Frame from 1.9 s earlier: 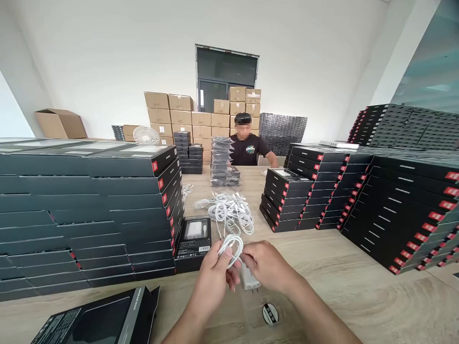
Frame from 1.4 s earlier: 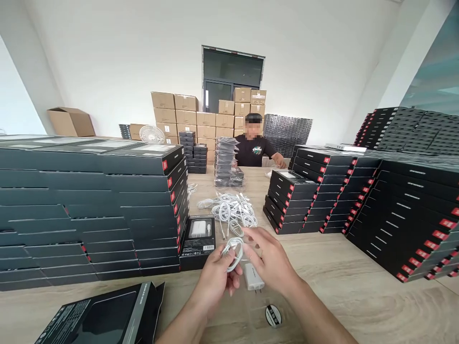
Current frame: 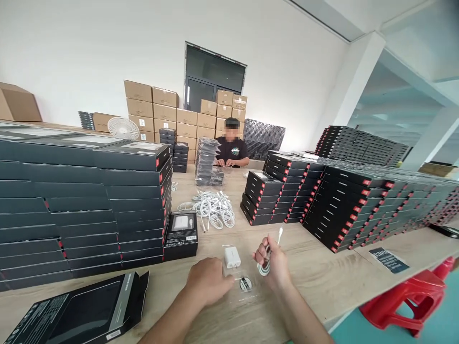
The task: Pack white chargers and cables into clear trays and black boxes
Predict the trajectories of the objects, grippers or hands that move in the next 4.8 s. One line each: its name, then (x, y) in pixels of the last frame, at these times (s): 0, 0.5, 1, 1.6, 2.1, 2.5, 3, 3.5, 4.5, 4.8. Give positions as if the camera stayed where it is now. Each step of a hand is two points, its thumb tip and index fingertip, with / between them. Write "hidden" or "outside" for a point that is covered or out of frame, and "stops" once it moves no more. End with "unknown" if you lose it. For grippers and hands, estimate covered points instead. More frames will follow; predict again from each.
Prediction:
coiled white cable: (265, 262) (243, 251) (241, 259) (232, 260) (233, 259) (234, 265) (232, 260) (231, 259) (226, 252) (226, 252)
clear tray with white charger: (237, 269) (233, 238) (236, 242) (227, 243) (227, 241) (231, 247) (226, 243) (225, 243) (218, 238) (218, 237)
left hand: (230, 276)/(219, 281) (235, 248)/(229, 246) (238, 251)/(226, 255) (232, 255)/(231, 242) (233, 256)/(232, 242) (231, 262)/(235, 249) (230, 246)/(224, 236) (228, 245)/(223, 239) (225, 239)/(215, 232) (225, 240)/(216, 232)
right hand: (270, 231)/(265, 245) (254, 236)/(245, 230) (251, 248)/(246, 232) (248, 247)/(243, 239) (246, 252)/(242, 254) (244, 252)/(239, 257) (253, 216)/(241, 228) (248, 217)/(241, 234) (239, 232)/(232, 235) (239, 235)/(232, 238)

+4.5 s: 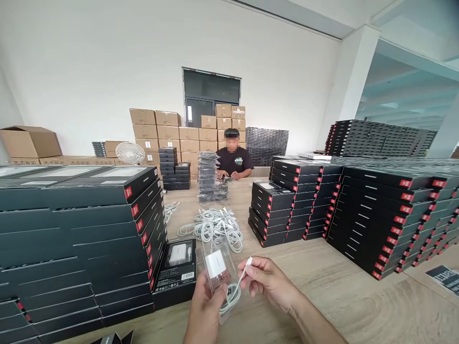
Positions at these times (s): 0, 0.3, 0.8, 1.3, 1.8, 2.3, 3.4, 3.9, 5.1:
coiled white cable: (231, 297) (231, 297) (233, 296) (232, 298) (233, 296) (237, 297) (233, 314) (238, 318) (229, 309)
clear tray with white charger: (220, 276) (221, 275) (221, 275) (221, 276) (222, 276) (226, 277) (226, 283) (231, 288) (223, 284)
left hand: (228, 279)/(218, 265) (228, 280)/(219, 265) (229, 280)/(219, 263) (228, 281)/(219, 266) (230, 281)/(220, 263) (236, 287)/(225, 262) (235, 301)/(229, 258) (242, 306)/(234, 261) (225, 303)/(222, 252)
right hand: (245, 268)/(238, 270) (245, 273)/(238, 275) (244, 284)/(233, 283) (245, 279)/(236, 275) (243, 263)/(244, 261) (243, 264)/(240, 257) (243, 274)/(232, 258) (249, 276)/(236, 267) (241, 275)/(229, 261)

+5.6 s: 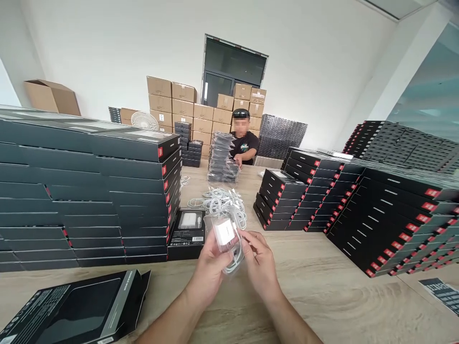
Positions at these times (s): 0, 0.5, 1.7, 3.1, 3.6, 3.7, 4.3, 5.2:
coiled white cable: (233, 260) (233, 262) (236, 253) (234, 250) (239, 264) (242, 269) hidden hidden
clear tray with white charger: (227, 242) (226, 242) (236, 236) (248, 243) (262, 258) (266, 262) (290, 243) hidden
black retail box: (79, 308) (79, 308) (79, 308) (143, 335) (192, 286) (195, 285) (256, 266) (236, 255)
left hand: (237, 251)/(226, 219) (238, 251)/(226, 220) (239, 254)/(228, 221) outside/(191, 285) (209, 309)/(228, 242) (213, 306)/(230, 241) (261, 286)/(268, 228) (231, 244)/(222, 213)
right hand: (243, 240)/(236, 232) (242, 238)/(242, 234) (242, 258)/(241, 246) (271, 245)/(271, 236) (301, 273)/(299, 249) (306, 277)/(301, 251) (355, 250)/(321, 232) (264, 224)/(260, 222)

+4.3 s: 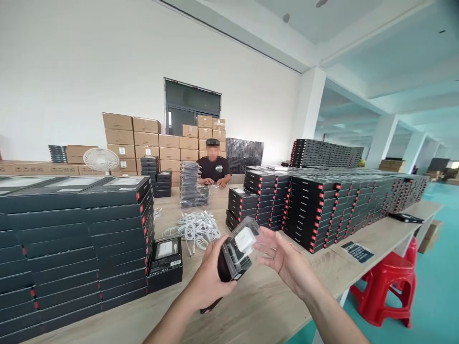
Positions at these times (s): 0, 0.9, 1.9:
black retail box: (226, 269) (207, 265) (201, 271)
left hand: (231, 282)/(230, 236) (206, 258)/(196, 235) (199, 252)/(206, 250)
right hand: (272, 234)/(261, 229) (226, 234)/(225, 234) (219, 251)/(219, 252)

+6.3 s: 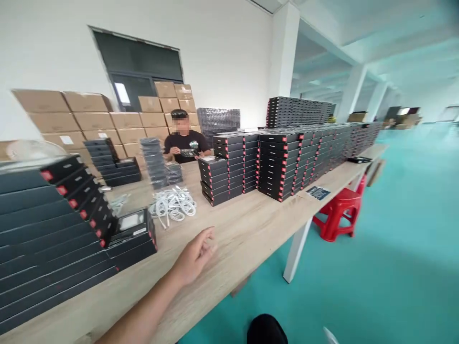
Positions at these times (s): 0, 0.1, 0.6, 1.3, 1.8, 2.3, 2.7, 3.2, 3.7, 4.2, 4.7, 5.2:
left hand: (215, 245)/(217, 229) (215, 239)/(223, 232) (182, 226)/(184, 235) (192, 234)/(198, 236) (184, 228)/(186, 236) (189, 232)/(190, 237) (179, 222)/(177, 239) (184, 226)/(188, 235) (188, 231)/(191, 237) (190, 230)/(192, 235) (187, 232)/(189, 234) (183, 233)/(183, 237)

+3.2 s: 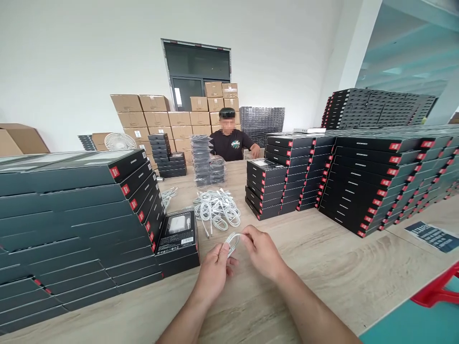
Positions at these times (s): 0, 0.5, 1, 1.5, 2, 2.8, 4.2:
coiled white cable: (231, 244) (234, 247) (234, 248) (232, 250) (232, 246) (232, 258) (280, 239)
left hand: (233, 241)/(235, 251) (239, 249)/(240, 256) (241, 250)/(241, 254) (239, 252)/(239, 254) (231, 248)/(231, 254) (237, 250)/(237, 251) (247, 260)/(245, 267)
right hand: (241, 237)/(241, 243) (237, 235)/(239, 243) (237, 232)/(237, 245) (236, 233)/(239, 250) (238, 241)/(236, 252) (235, 244)/(225, 244) unknown

